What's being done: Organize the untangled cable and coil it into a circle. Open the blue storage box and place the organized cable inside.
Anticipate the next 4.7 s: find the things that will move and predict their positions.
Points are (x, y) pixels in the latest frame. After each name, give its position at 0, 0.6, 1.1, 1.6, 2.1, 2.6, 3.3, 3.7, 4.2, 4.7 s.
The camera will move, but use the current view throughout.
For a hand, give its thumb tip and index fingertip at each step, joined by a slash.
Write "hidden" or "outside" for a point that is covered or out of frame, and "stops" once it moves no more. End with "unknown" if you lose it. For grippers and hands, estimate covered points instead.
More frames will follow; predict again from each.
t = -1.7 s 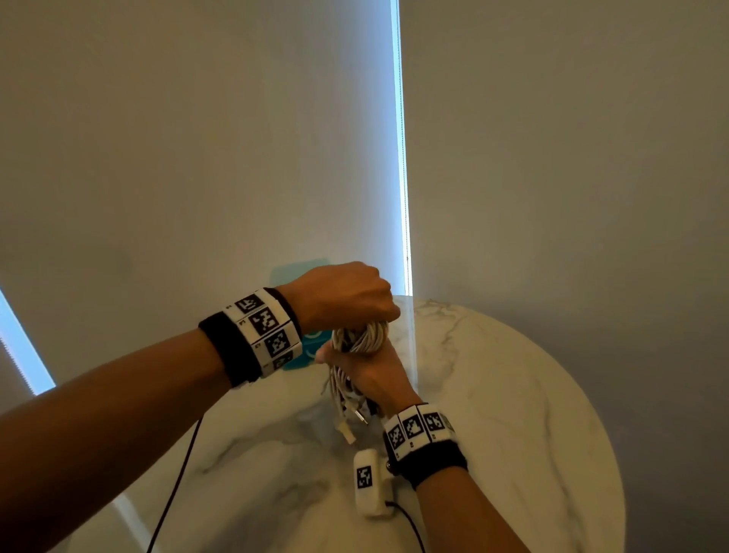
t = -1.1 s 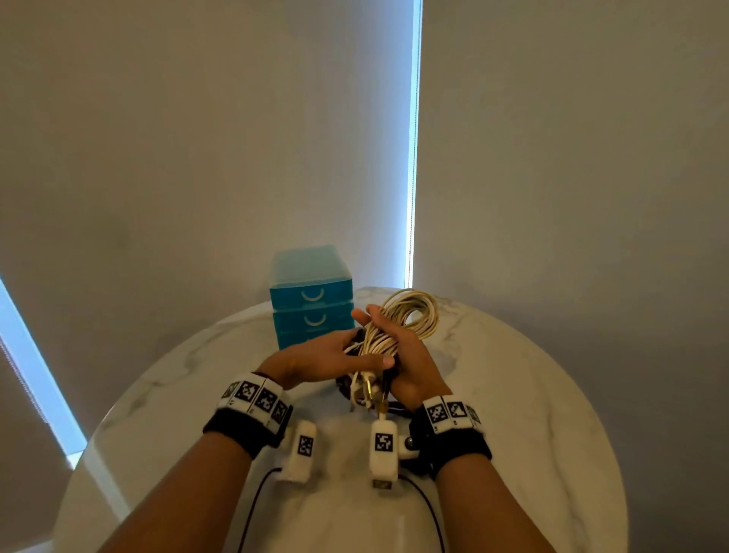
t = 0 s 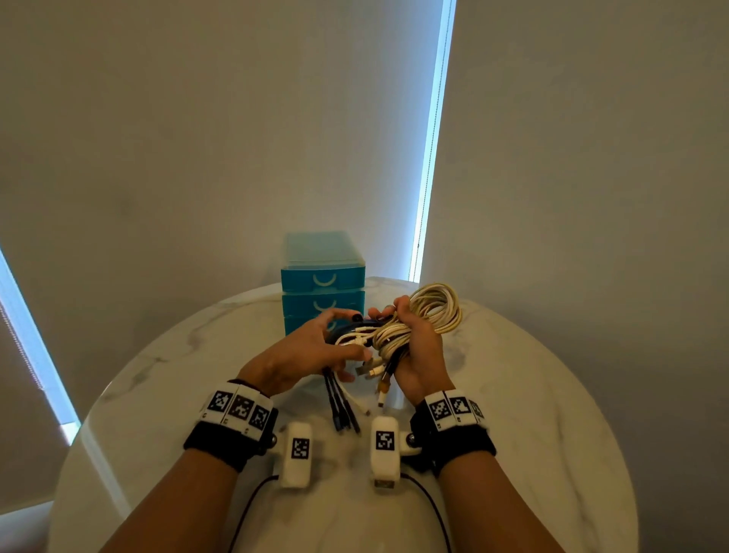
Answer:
coiled bundle of cables: (401, 331) (411, 328) (413, 326) (374, 333) (395, 333) (380, 344) stops
left hand: (371, 354)/(362, 318) (369, 335)/(367, 330) (363, 328)/(350, 339) (341, 297)/(330, 327) (340, 293)/(344, 307) (335, 296)/(337, 303) (341, 295)/(348, 300) (349, 303)/(353, 300) (375, 309)/(368, 300) (337, 280)/(330, 277)
right hand: (397, 302)/(385, 312) (393, 298)/(392, 305) (393, 298)/(391, 326) (331, 352)/(342, 321) (369, 325)/(372, 329) (348, 352)/(345, 335) (342, 328)/(344, 318) (359, 327)/(353, 341) (357, 336)/(349, 332) (358, 328)/(359, 325)

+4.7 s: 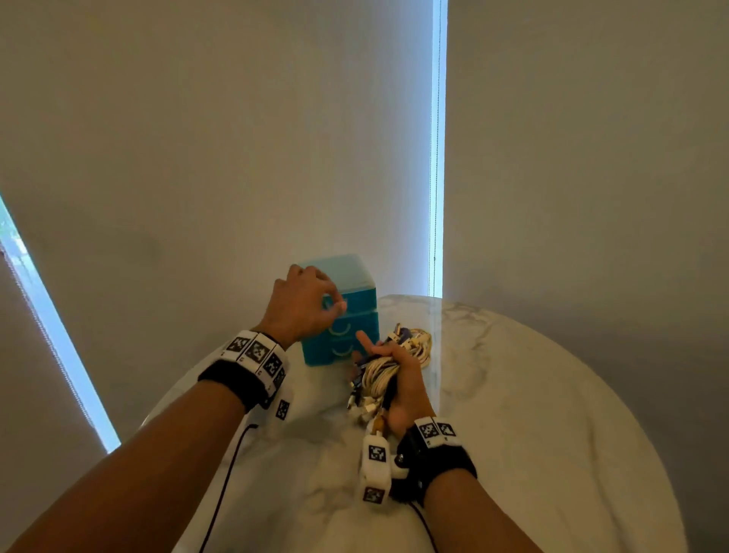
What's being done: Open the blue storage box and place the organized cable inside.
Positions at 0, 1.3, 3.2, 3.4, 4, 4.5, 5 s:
coiled bundle of cables: (387, 365) (391, 363) (308, 324) (309, 331) (316, 332) (308, 341) (316, 345)
blue drawer with white handle: (339, 303) (341, 338) (303, 373) (316, 372) (310, 373) (303, 371) (321, 375)
blue storage box with translucent top: (338, 311) (338, 311) (325, 302) (335, 303) (334, 305) (329, 304) (341, 308)
left hand: (346, 304)/(339, 302) (319, 332)/(326, 303) (286, 317)/(297, 322) (270, 303)/(300, 310) (293, 313)/(314, 321) (298, 314)/(324, 322) (329, 305)/(334, 344)
right hand: (369, 351)/(369, 348) (388, 335)/(366, 340) (312, 355)/(273, 298) (315, 352)/(285, 309) (333, 347)/(314, 306) (299, 296)/(320, 303) (328, 304)/(341, 326)

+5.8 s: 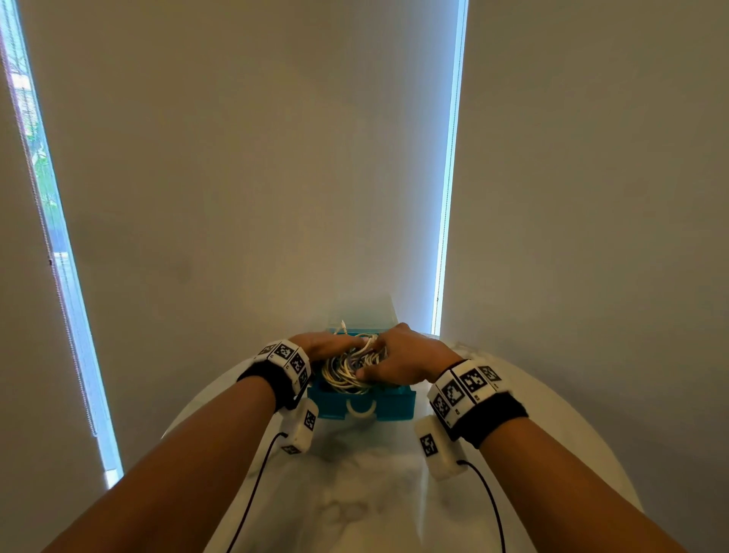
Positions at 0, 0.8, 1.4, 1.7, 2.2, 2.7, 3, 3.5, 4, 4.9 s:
coiled bundle of cables: (351, 365) (360, 359) (359, 361) (362, 362) (359, 356) (360, 355) (358, 354) (363, 348) (361, 348) (362, 335)
blue drawer with white handle: (361, 388) (369, 385) (366, 387) (369, 388) (360, 382) (362, 378) (360, 379) (368, 372) (367, 371) (364, 350)
left hand: (369, 341)/(358, 365) (344, 331)/(347, 371) (339, 323)/(349, 364) (367, 355)/(353, 374) (356, 330)/(331, 311) (358, 337)/(327, 312) (354, 335)/(329, 314) (350, 328)/(329, 315) (343, 334)/(328, 315) (344, 327)/(328, 313)
right hand: (357, 374)/(371, 358) (381, 350)/(363, 353) (374, 385)/(371, 345) (379, 386)/(377, 342) (371, 375)/(369, 328) (371, 365)/(367, 326) (367, 362)/(362, 328) (369, 350)/(365, 310) (370, 345)/(367, 334) (371, 351)/(371, 326)

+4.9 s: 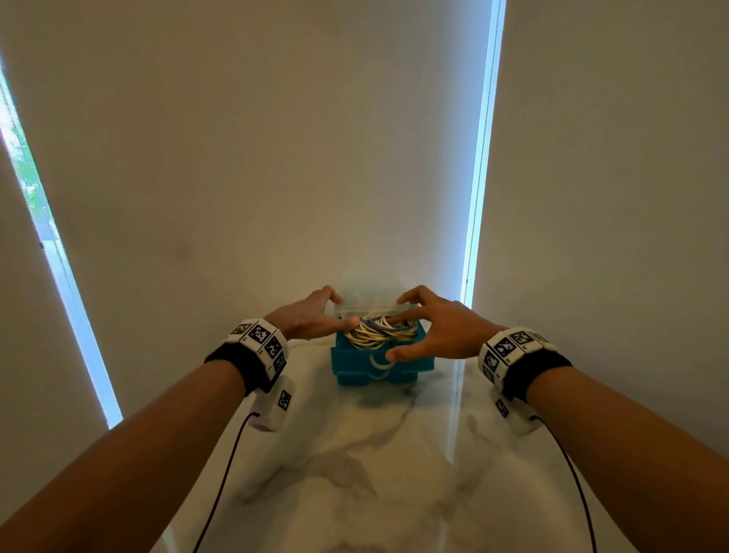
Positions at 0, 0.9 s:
left hand: (358, 321)/(340, 303) (380, 319)/(347, 297)
right hand: (391, 354)/(391, 321) (397, 334)/(401, 327)

